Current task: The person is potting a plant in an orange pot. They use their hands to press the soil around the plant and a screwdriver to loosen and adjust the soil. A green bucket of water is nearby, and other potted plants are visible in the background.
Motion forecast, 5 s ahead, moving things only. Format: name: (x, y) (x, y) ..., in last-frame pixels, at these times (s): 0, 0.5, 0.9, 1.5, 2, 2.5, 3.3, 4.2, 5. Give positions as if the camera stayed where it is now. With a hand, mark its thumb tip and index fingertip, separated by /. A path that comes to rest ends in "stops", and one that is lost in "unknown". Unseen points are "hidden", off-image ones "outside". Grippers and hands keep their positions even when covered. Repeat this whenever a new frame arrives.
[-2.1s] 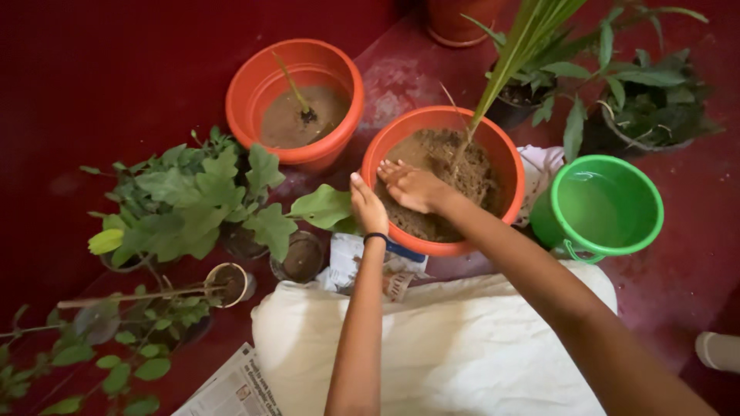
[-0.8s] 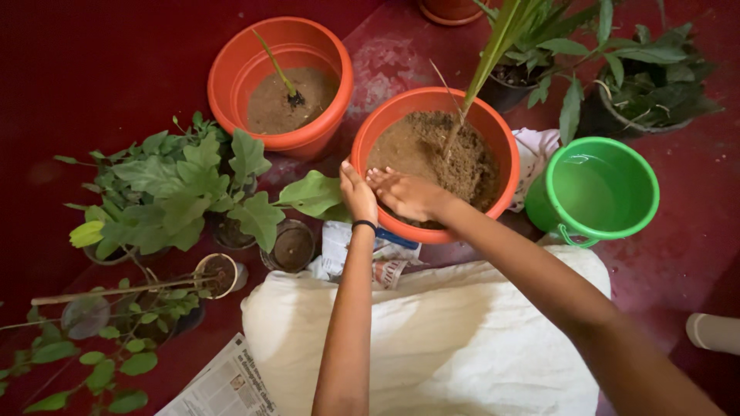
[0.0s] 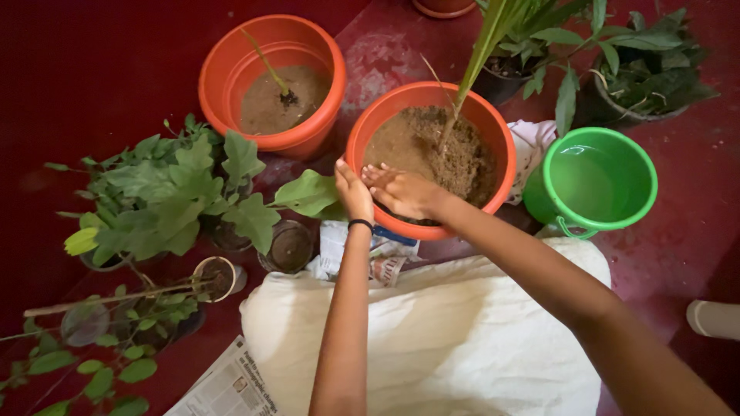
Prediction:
orange pot with tall palm seedling: (430, 161) (430, 158) (429, 159) (430, 159) (431, 159) (430, 159) (428, 161) (429, 165) (440, 177)
left hand: (339, 162)/(347, 153) (339, 161)/(349, 152) (338, 160)/(349, 151) (339, 161)/(348, 152) (339, 161)/(346, 153) (338, 161)/(346, 153) (354, 156)/(355, 156) (358, 164)/(354, 163) (382, 144)/(367, 120)
right hand: (377, 192)/(365, 175) (377, 176)/(368, 162) (375, 192)/(366, 177) (392, 206)/(378, 194) (386, 201)/(387, 197) (428, 224)/(407, 212) (451, 205)/(429, 181) (452, 180)/(452, 170) (470, 182)/(477, 157)

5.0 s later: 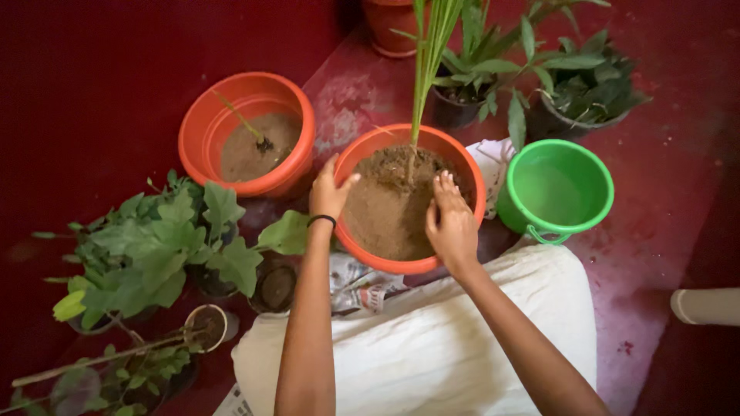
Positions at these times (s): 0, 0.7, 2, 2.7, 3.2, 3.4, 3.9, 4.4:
left hand: (352, 174)/(335, 153) (356, 218)/(330, 211) (340, 187)/(332, 186) (340, 186)/(332, 185) (341, 187)/(332, 185) (340, 187)/(332, 185) (335, 186)/(330, 184) (331, 190)/(331, 188)
right hand: (434, 202)/(437, 177) (448, 178)/(427, 158) (427, 187)/(461, 180) (435, 181)/(471, 189) (430, 166)/(441, 158) (420, 157)/(418, 158) (419, 155)/(429, 145) (417, 137)/(402, 150)

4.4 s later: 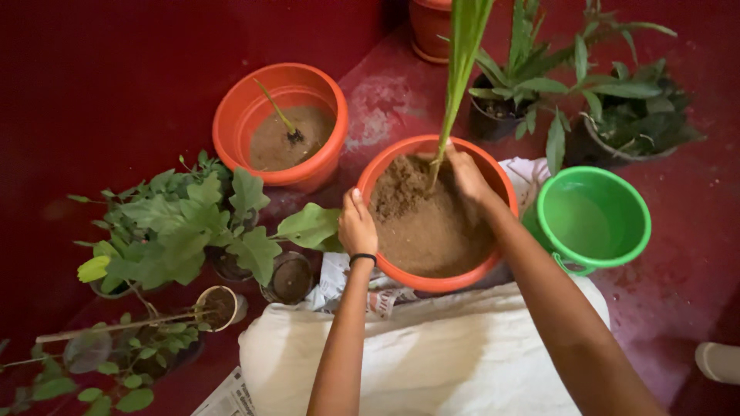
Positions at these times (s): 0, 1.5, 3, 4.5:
right hand: (448, 146)/(430, 158) (435, 206)/(434, 176) (412, 230)/(459, 179) (443, 181)/(455, 157)

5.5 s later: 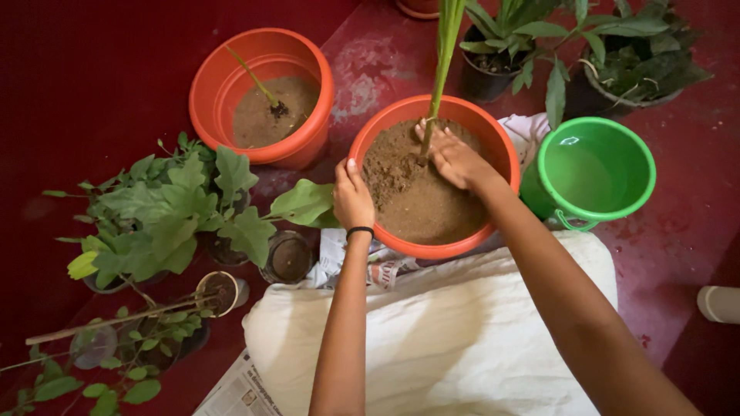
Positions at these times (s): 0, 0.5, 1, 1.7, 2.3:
right hand: (432, 149)/(414, 140) (431, 147)/(414, 126) (434, 139)/(423, 120) (434, 145)/(432, 125) (436, 150)/(444, 124)

